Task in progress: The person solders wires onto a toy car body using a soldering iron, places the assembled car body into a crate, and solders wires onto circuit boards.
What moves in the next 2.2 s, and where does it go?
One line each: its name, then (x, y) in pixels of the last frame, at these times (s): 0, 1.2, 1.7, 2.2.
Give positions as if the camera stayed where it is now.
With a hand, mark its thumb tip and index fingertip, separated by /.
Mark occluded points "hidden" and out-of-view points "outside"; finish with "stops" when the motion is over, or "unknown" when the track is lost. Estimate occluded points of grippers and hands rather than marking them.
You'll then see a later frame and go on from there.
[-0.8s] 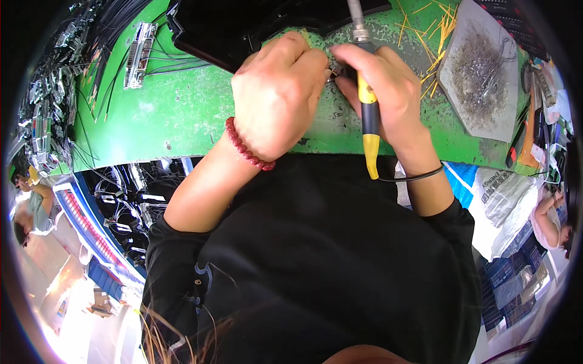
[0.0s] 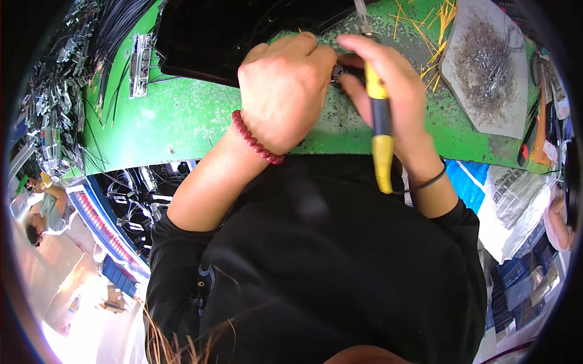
yellow and black soldering iron: (377, 96) (509, 163) (508, 165) (463, 133)
left hand: (324, 65)/(320, 65) (310, 64)/(313, 61) (312, 64)/(313, 62) (319, 64)/(318, 62)
right hand: (346, 77)/(348, 37) (506, 145)/(507, 138) (505, 147)/(506, 140) (451, 120)/(450, 106)

